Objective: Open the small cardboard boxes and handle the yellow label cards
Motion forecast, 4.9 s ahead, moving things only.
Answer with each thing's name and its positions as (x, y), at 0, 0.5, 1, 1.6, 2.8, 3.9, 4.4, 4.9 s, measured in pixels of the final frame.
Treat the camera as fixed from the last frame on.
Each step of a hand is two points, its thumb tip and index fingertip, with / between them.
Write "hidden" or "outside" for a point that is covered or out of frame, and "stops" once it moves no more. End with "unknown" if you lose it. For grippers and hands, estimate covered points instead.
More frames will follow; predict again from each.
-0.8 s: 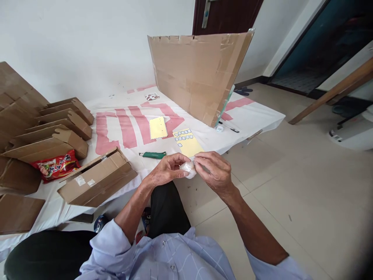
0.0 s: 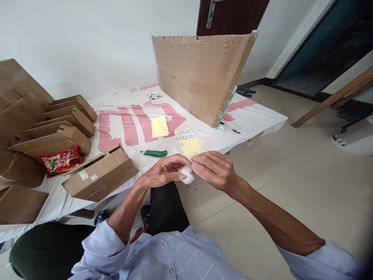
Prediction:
small roll of clear tape: (186, 174) (188, 176) (191, 177) (194, 178) (187, 175) (187, 167) (189, 164) (183, 161)
left hand: (187, 178)/(190, 167) (189, 179)/(191, 172) (190, 180)/(194, 173) (189, 179)/(193, 173) (174, 172)/(178, 164) (176, 164)/(178, 156) (183, 162)/(184, 155) (179, 158)/(178, 152)
right hand: (193, 164)/(193, 170) (194, 165)/(190, 170) (195, 165)/(190, 169) (194, 163)/(190, 166) (185, 167)/(181, 162) (187, 164)/(184, 167) (184, 163)/(187, 171) (180, 163)/(182, 172)

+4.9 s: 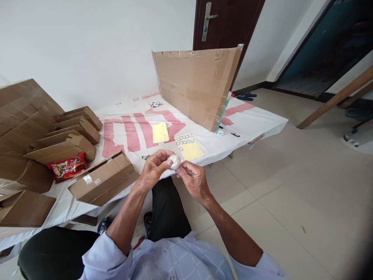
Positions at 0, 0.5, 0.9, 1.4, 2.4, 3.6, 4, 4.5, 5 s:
small roll of clear tape: (174, 162) (175, 162) (176, 162) (179, 167) (199, 133) stops
small cardboard box with white labels: (104, 180) (104, 180) (104, 180) (104, 180) (104, 180) (113, 175) (116, 174) (117, 175) (121, 177)
left hand: (173, 161)/(174, 156) (177, 163)/(175, 156) (180, 164)/(177, 159) (181, 169)/(186, 165) (90, 181)/(91, 177) (85, 176)/(87, 171) (86, 177)/(87, 170) (87, 177)/(85, 173) (86, 177)/(86, 177)
right hand: (176, 166)/(178, 174) (175, 166)/(175, 172) (176, 163)/(174, 170) (183, 164)/(177, 171) (193, 124)/(195, 131) (117, 155)/(114, 155) (110, 155)/(110, 157) (104, 153)/(109, 157) (103, 143)/(112, 147)

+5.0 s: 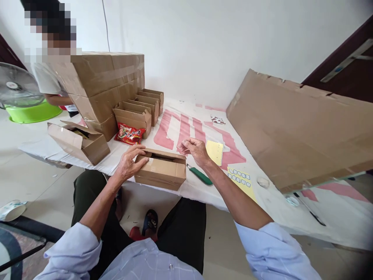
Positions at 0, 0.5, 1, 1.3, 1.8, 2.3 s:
small roll of clear tape: (263, 182) (263, 182) (263, 182) (268, 191) (280, 214) (287, 242)
small cardboard box with white labels: (160, 170) (137, 166) stops
left hand: (148, 157)/(147, 157) (189, 172)/(193, 170) (263, 182)/(261, 181) (268, 189)/(268, 187) (289, 221)/(291, 214) (300, 254)/(306, 249)
right hand: (181, 140)/(181, 146) (245, 170)/(238, 173) (313, 219)/(299, 218) (325, 233)/(307, 230) (320, 245)/(315, 246) (308, 248)/(299, 248)

